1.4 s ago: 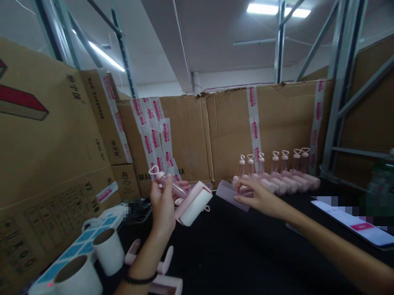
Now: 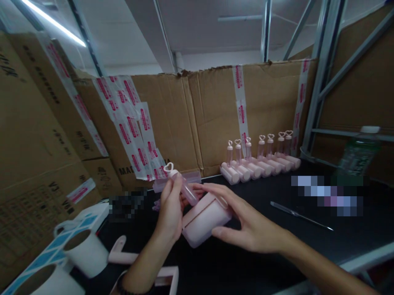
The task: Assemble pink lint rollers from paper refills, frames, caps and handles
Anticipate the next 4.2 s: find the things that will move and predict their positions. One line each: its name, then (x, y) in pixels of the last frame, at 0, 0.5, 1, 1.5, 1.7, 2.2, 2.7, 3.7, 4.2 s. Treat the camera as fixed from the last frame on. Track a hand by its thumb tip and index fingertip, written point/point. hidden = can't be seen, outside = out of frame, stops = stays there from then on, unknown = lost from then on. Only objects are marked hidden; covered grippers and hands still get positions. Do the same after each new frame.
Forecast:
pink lint roller with heart-topped handle: (200, 211) (219, 183) (218, 164) (219, 174) stops
translucent pink roller cover: (208, 226) (219, 195) (218, 176) (220, 182) stops
white paper refill roll: (50, 284) (50, 284) (50, 284) (50, 284) (50, 284) (50, 284) (50, 284) outside (20, 278)
left hand: (184, 175)/(186, 180) (175, 171)/(177, 174) (176, 171)/(177, 174) unknown
right hand: (214, 231)/(202, 190) (223, 208)/(214, 189) (225, 182)/(214, 170) (214, 195)/(212, 194) (209, 205)/(209, 204) (204, 211)/(197, 208) (180, 215)/(179, 203) (190, 198)/(187, 198) (176, 194)/(177, 190)

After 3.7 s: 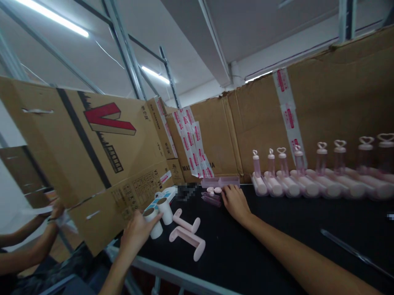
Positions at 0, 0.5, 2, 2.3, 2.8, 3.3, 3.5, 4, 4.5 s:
white paper refill roll: (153, 224) (149, 198) (201, 177) (200, 179) (185, 177) (194, 177) (196, 176) (207, 178) (221, 182)
round pink end cap: (217, 190) (216, 189) (210, 174) (213, 174) (188, 168) (192, 173) hidden hidden hidden
round pink end cap: (210, 189) (210, 189) (210, 189) (210, 189) (216, 190) (223, 188) (226, 187) (235, 185) (239, 185)
left hand: (160, 212)/(146, 214) (156, 183)/(153, 186) (213, 180)/(210, 171) (212, 178)/(210, 168) (191, 166)/(191, 168) (196, 171)/(193, 172) (200, 171)/(197, 172) (213, 176)/(208, 176) (227, 183)/(219, 182)
right hand: (223, 193)/(223, 193) (216, 189)/(217, 186) (210, 171)/(209, 175) (212, 170)/(211, 174) (219, 191)/(219, 190) (225, 190)/(225, 188) (227, 190)/(230, 188) (232, 187)/(235, 187) (239, 184)/(235, 182)

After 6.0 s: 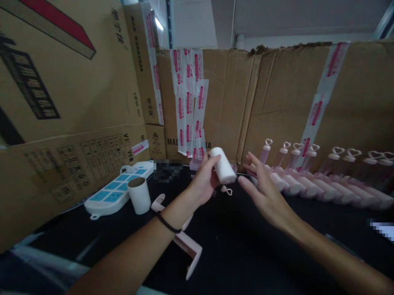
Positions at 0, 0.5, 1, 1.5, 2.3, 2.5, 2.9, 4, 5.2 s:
white paper refill roll: (223, 166) (194, 155) (220, 173) (257, 198) (262, 211) (261, 213) (267, 217) (276, 218) (235, 200)
pink U-shaped roller frame: (186, 244) (180, 234) (274, 227) (271, 193) (275, 221) (274, 223) (281, 225) (285, 230) (249, 202)
round pink end cap: (216, 152) (188, 142) (214, 158) (246, 179) (264, 185) (263, 185) (272, 189) (283, 204) hidden
round pink end cap: (229, 179) (198, 166) (227, 188) (268, 219) hidden hidden hidden hidden hidden
left hand: (222, 156)/(221, 153) (192, 143)/(193, 144) unknown
right hand: (235, 184)/(244, 160) (185, 251)/(194, 240) (271, 216)/(266, 226) (274, 196)/(270, 207) (277, 195)/(268, 204) (278, 194)/(270, 199) (290, 200)/(276, 197) (292, 202)/(273, 207) (235, 184)/(242, 188)

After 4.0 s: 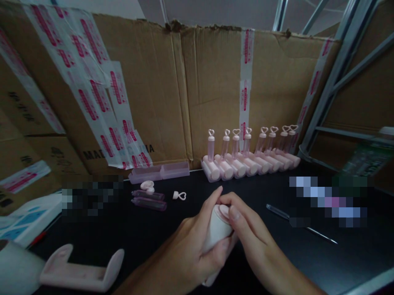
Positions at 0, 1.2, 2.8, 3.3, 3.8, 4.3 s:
white paper refill roll: (216, 234) (164, 233) (180, 212) (182, 218) (184, 223) hidden
pink U-shaped roller frame: (228, 242) (175, 230) (197, 204) (198, 209) (200, 215) (196, 257)
translucent pink handle tube: (149, 204) (157, 211) (233, 217) (227, 213) (221, 208) (214, 202)
left hand: (227, 239)/(221, 191) (168, 198)/(176, 192) (199, 188)/(184, 190) unknown
right hand: (227, 209)/(214, 219) (171, 203)/(182, 203) (229, 207)/(228, 202) unknown

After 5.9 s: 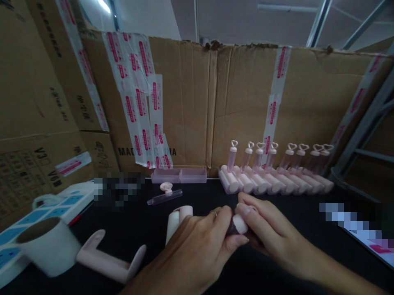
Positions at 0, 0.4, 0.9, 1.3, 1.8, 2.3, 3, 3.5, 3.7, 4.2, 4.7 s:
white paper refill roll: (173, 227) (170, 234) (166, 235) (163, 234) (189, 269) (194, 218) (196, 205) (207, 228) (203, 236) (210, 196) (222, 182)
pink U-shaped roller frame: (185, 212) (183, 217) (179, 216) (175, 216) (200, 251) (189, 202) (185, 200) (200, 213) (198, 216) (211, 188) (224, 175)
translucent pink handle tube: (231, 226) (235, 233) (231, 224) (216, 212) (199, 198) (175, 184) (164, 189) (184, 195) (186, 192) (208, 170) hidden
pink heart-loop cap: (241, 222) (243, 228) (238, 219) (229, 210) (200, 170) (154, 162) (138, 176) (163, 176) (172, 165) (208, 154) hidden
translucent pink roller cover: (193, 175) (193, 175) (193, 175) (193, 175) (193, 175) (201, 185) (219, 210) (210, 228) (204, 239) (207, 200) (218, 186)
left hand: (239, 236)/(233, 235) (244, 241)/(234, 238) (236, 231)/(228, 228) (231, 223)/(226, 223) (197, 187)/(203, 194) (165, 168)/(165, 172) (156, 172)/(156, 179) (185, 180)/(184, 184) (184, 174)/(189, 178) (199, 188)/(196, 175) (221, 194)/(224, 179)
right hand: (238, 207)/(245, 233) (237, 215)/(243, 238) (234, 205)/(232, 223) (223, 198)/(228, 219) (203, 170)/(202, 180) (204, 188)/(202, 184) (225, 195)/(229, 180) (213, 213)/(221, 190) (211, 237)/(212, 189) (212, 214)/(206, 182) (220, 217)/(215, 210)

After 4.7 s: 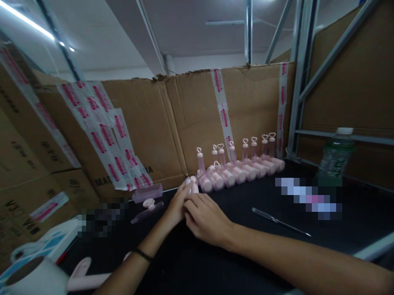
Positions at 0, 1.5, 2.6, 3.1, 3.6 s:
pink heart-loop cap: (151, 207) (151, 207) (170, 214) hidden hidden
left hand: (192, 198)/(194, 184) outside/(101, 255) unknown
right hand: (187, 217)/(183, 212) (178, 222)/(171, 222) (164, 215)/(166, 217) (145, 221)/(144, 217) (131, 222)/(130, 222)

